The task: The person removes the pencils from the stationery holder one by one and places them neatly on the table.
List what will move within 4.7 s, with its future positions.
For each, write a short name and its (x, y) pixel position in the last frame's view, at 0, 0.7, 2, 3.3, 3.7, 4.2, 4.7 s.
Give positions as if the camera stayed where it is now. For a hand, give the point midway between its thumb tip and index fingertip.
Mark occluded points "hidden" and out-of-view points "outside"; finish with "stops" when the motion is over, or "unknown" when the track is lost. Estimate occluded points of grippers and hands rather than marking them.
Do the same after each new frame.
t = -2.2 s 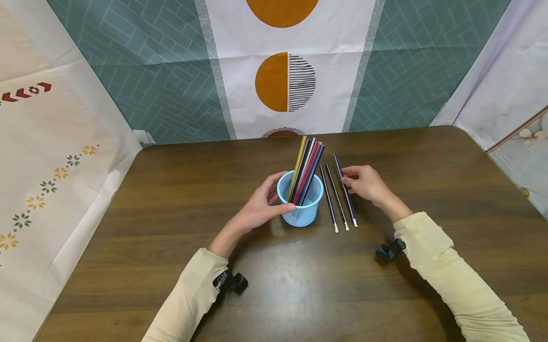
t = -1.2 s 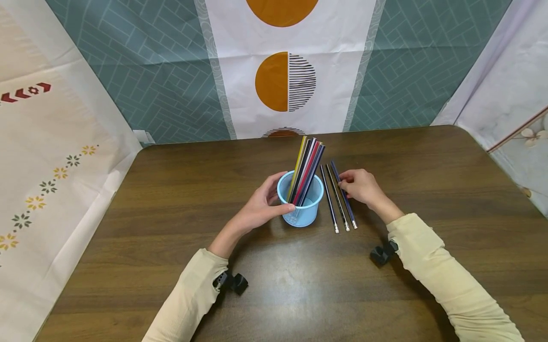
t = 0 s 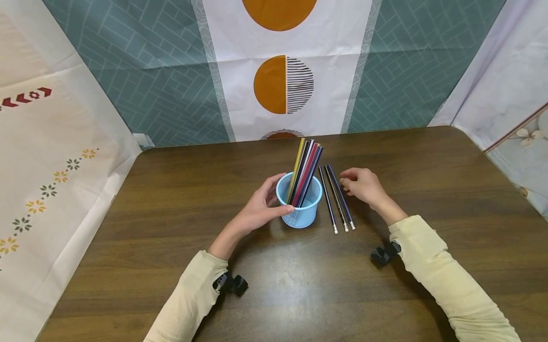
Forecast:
dark blue striped pencil: (310, 181) (310, 181) (310, 181) (314, 177) (316, 173) (318, 169) (322, 164)
right hand: (339, 179) (332, 168) (313, 170) (317, 169) (318, 164) (320, 159) (323, 153)

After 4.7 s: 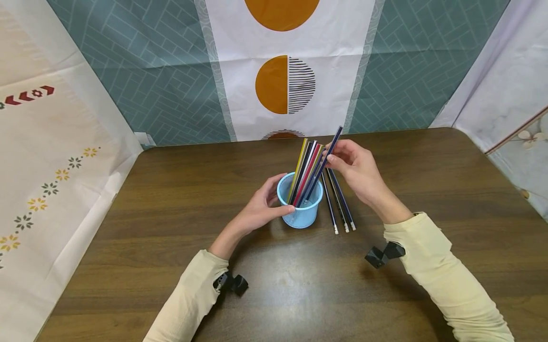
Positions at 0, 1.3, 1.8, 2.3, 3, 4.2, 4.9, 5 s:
dark blue striped pencil: (324, 164) (338, 151) (346, 146) (344, 156) (344, 165) (348, 176) (351, 184) (351, 185)
right hand: (325, 153) (339, 137) (346, 130) (344, 139) (342, 146) (341, 157) (344, 165) (344, 166)

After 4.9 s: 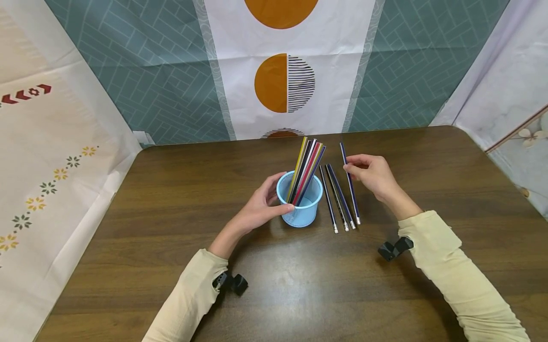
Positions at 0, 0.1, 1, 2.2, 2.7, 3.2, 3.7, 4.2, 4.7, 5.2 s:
dark blue striped pencil: (350, 183) (350, 184) (352, 192) (349, 195) stops
right hand: (344, 164) (344, 165) (344, 172) (342, 178) (341, 178) (341, 178) (341, 178) (341, 178) (340, 178) (343, 172)

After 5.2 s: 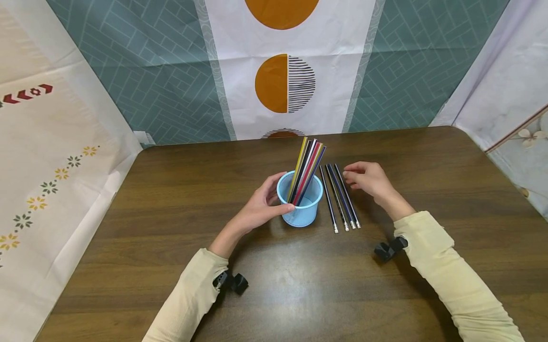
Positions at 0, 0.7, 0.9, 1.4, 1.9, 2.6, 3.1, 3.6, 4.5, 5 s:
dark blue striped pencil: (313, 178) (313, 178) (313, 178) (313, 178) (313, 178) (312, 177) (312, 175) (317, 171) (324, 165) (327, 162)
right hand: (343, 173) (330, 168) (328, 168) (319, 169) (314, 170) (312, 170) (313, 167) (318, 162) (326, 153) (329, 148)

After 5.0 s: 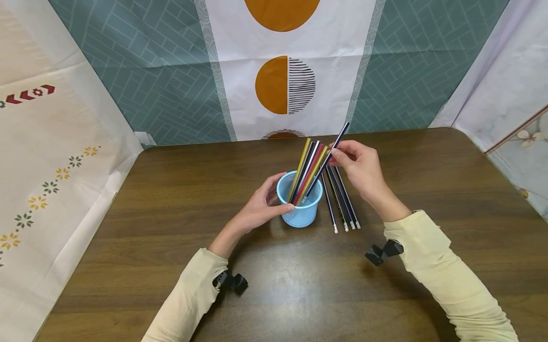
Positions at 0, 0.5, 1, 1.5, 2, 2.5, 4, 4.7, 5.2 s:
dark blue striped pencil: (326, 162) (328, 158) (331, 151) (338, 142) (340, 147) (340, 163) (354, 178) (356, 187) (356, 190)
right hand: (328, 149) (329, 147) (332, 138) (338, 129) (336, 132) (336, 146) (346, 158) (348, 168) (347, 171)

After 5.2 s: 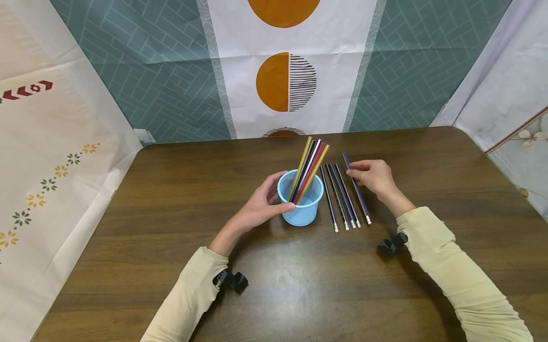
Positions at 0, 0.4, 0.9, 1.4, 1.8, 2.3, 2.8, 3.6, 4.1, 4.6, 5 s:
right hand: (348, 169) (348, 171) (346, 174) (345, 175) (345, 176) (345, 175) (348, 170) (341, 163) (328, 165) (318, 171) (314, 173)

